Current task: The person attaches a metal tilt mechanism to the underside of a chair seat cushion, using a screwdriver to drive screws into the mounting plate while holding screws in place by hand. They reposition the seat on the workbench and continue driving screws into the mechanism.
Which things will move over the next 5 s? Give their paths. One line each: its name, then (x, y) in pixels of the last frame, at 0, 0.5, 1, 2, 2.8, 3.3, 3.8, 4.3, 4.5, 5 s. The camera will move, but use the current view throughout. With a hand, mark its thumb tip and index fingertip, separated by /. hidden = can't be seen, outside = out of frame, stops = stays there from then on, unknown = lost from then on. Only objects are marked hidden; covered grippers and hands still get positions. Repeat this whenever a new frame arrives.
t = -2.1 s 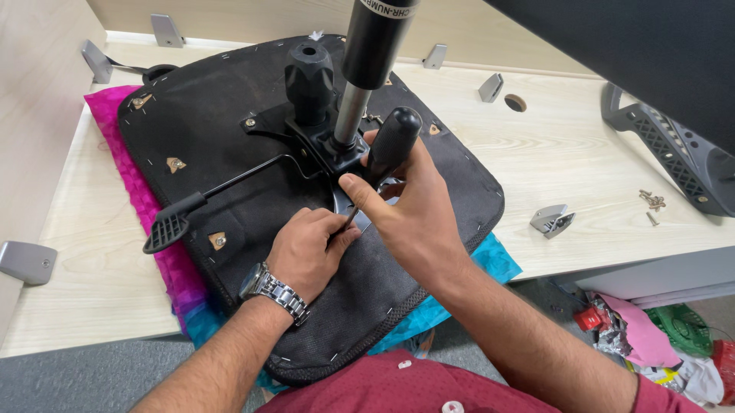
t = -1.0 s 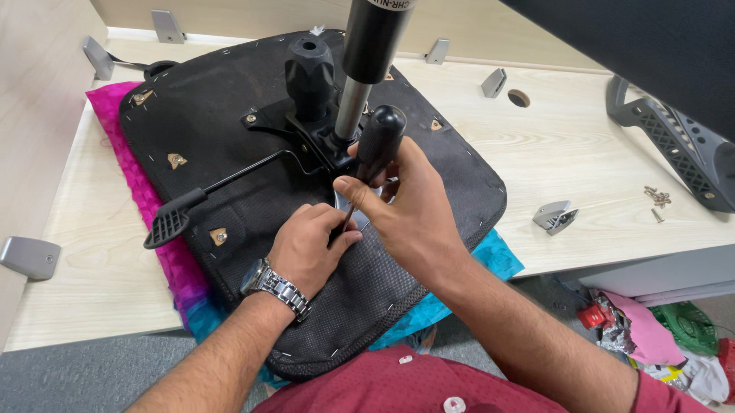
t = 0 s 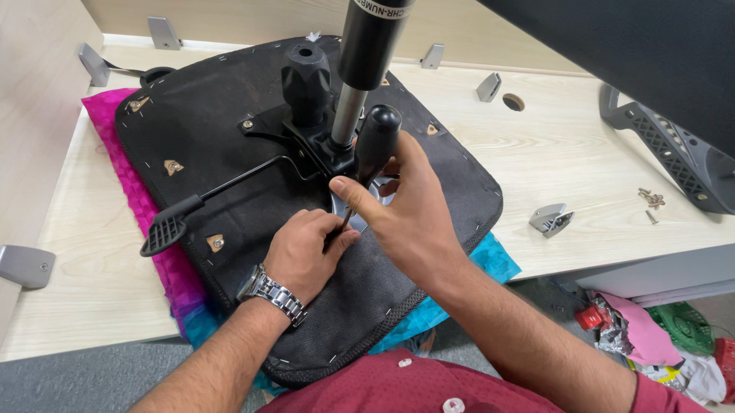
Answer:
right hand: (337, 185)/(364, 152) (340, 185)/(362, 140) (348, 182)/(366, 128) (350, 184)/(359, 138) (337, 186)/(359, 148) (339, 187)/(359, 155) (351, 181)/(356, 148) (352, 183)/(354, 152) (336, 187)/(352, 162) (332, 189)/(353, 151)

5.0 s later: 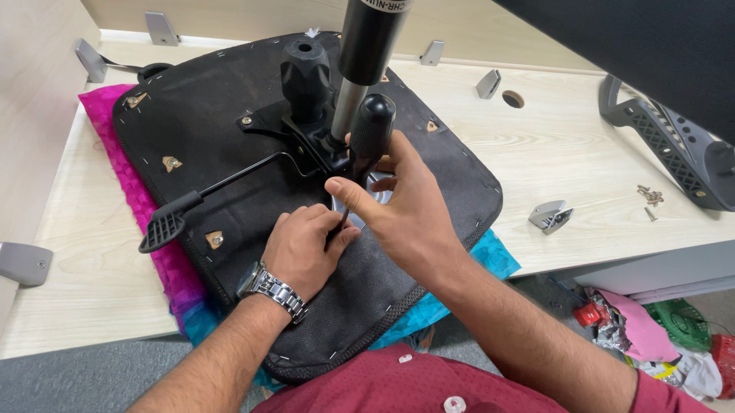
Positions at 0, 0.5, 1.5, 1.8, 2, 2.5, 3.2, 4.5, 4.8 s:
black-handled screwdriver: (365, 155) (374, 158) (356, 152) (366, 158) (359, 155) (362, 154) (359, 155) (359, 162) (367, 170)
right hand: (332, 186)/(352, 148) (346, 174)/(357, 131) (338, 186)/(350, 144) (339, 188)/(353, 144) (337, 191)/(350, 154) (340, 184)/(357, 150) (341, 183)/(351, 150) (342, 190)/(351, 154) (331, 196)/(357, 165)

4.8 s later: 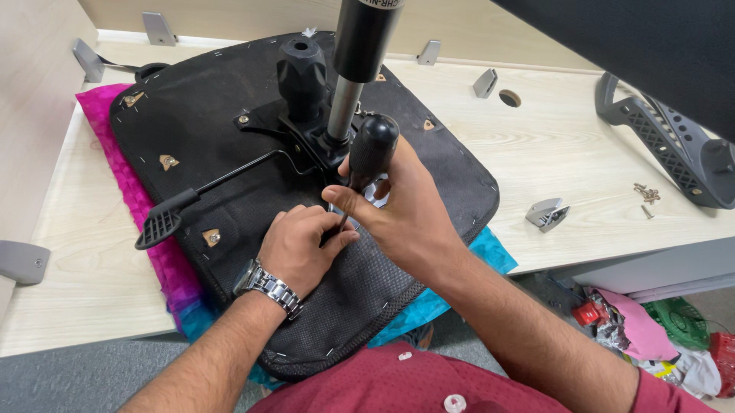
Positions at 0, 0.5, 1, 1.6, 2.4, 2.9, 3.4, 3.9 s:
right hand: (328, 196)/(353, 165) (338, 195)/(343, 147) (350, 191)/(350, 142) (347, 189)/(353, 144) (332, 199)/(347, 157) (329, 199)/(361, 156) (339, 191)/(356, 148) (353, 189)/(353, 133)

